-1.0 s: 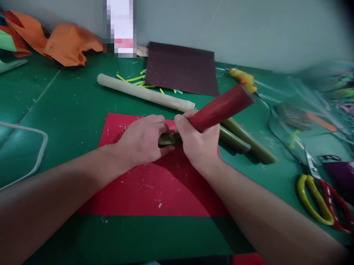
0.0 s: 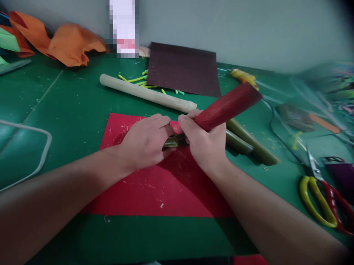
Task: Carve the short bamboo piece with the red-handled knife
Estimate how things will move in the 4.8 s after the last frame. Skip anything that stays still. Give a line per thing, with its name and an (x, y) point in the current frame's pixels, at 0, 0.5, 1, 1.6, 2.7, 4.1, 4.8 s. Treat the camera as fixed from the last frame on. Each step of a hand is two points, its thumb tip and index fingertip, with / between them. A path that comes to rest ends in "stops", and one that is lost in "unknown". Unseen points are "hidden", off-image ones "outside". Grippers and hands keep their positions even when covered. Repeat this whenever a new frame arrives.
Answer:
red-handled carving knife: (217, 113) (220, 115) (208, 122) (211, 116) (209, 118) (211, 122) (211, 123)
right hand: (181, 117)/(185, 129) (182, 119)/(186, 131) (176, 125)/(183, 136) (178, 122)/(183, 133) (177, 125)/(182, 139) stops

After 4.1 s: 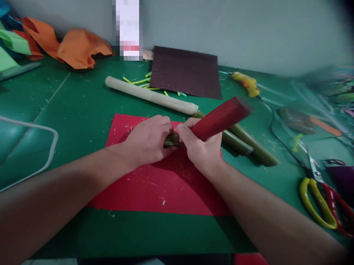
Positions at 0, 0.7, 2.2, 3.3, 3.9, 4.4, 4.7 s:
right hand: (179, 126)/(185, 140) (179, 126)/(185, 140) (178, 127)/(186, 139) (182, 117)/(185, 129) (181, 118)/(186, 129) (176, 126)/(183, 137) (180, 121)/(186, 135)

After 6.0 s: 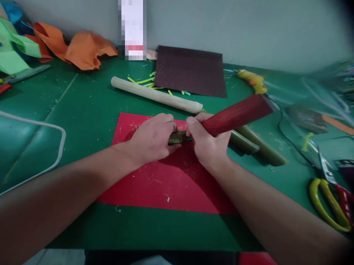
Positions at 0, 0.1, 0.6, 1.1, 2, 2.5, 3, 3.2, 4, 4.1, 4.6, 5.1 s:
red-handled carving knife: (226, 120) (220, 119) (224, 119) (236, 121) (205, 118) (205, 120) (212, 120) (206, 120) (207, 122) (205, 120) (214, 121) (228, 117)
right hand: (186, 118)/(191, 133) (184, 121)/(189, 136) (186, 113)/(190, 125) (193, 115)/(196, 131) (177, 121)/(182, 130) (176, 125)/(185, 136) (181, 121)/(186, 133) (175, 125)/(184, 135) (177, 125)/(185, 137) (175, 124)/(181, 134) (181, 123)/(187, 136) (190, 110)/(192, 124)

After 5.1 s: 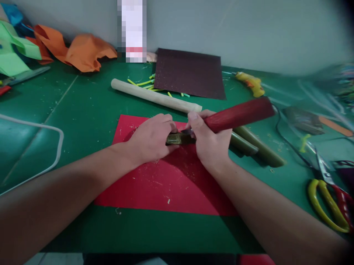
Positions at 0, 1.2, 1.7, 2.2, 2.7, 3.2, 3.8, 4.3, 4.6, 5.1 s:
red-handled carving knife: (227, 119) hidden (142, 90) (150, 102) (148, 110) (155, 120) (165, 122) (177, 118) (173, 114) (170, 113)
short green bamboo piece with carved marks: (173, 138) (169, 141) (164, 137) (162, 141) (166, 145) (170, 146) (174, 148) (174, 147) (171, 146) (170, 144)
right hand: (190, 112)/(191, 126) (184, 117)/(183, 115) (175, 146)/(177, 136) (172, 147)/(171, 140) (170, 151)/(171, 143) stops

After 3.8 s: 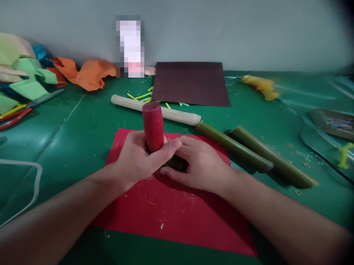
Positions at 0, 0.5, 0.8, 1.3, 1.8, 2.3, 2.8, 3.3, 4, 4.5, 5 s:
red-handled carving knife: (155, 137) (170, 132) (165, 129) (160, 127) (165, 130) (153, 121) (165, 133) (163, 131) (162, 130) (155, 126) (162, 128)
short green bamboo piece with carved marks: (171, 162) (171, 161) (168, 160) (168, 158) (168, 160) (163, 158) (168, 161) stops
left hand: (178, 142)/(163, 156) (188, 138)/(170, 150) (185, 136)/(167, 150) (184, 134)/(168, 146) (186, 137)/(167, 153) (179, 128)/(163, 142) (186, 142)/(170, 152) (183, 139)/(165, 153) (186, 139)/(166, 152) (179, 132)/(164, 148) (186, 140)/(169, 150)

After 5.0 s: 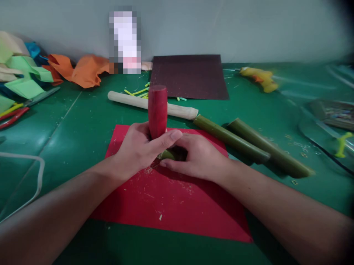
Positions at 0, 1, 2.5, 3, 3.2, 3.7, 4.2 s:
red-handled carving knife: (158, 121) (159, 125) (155, 121) (146, 115) (155, 122) (164, 126) (156, 124)
left hand: (182, 132)/(166, 143) (183, 135)/(167, 145) (176, 129)/(166, 140) (170, 117)/(157, 136) (178, 127)/(165, 141) (185, 136)/(170, 145) (177, 131)/(163, 144)

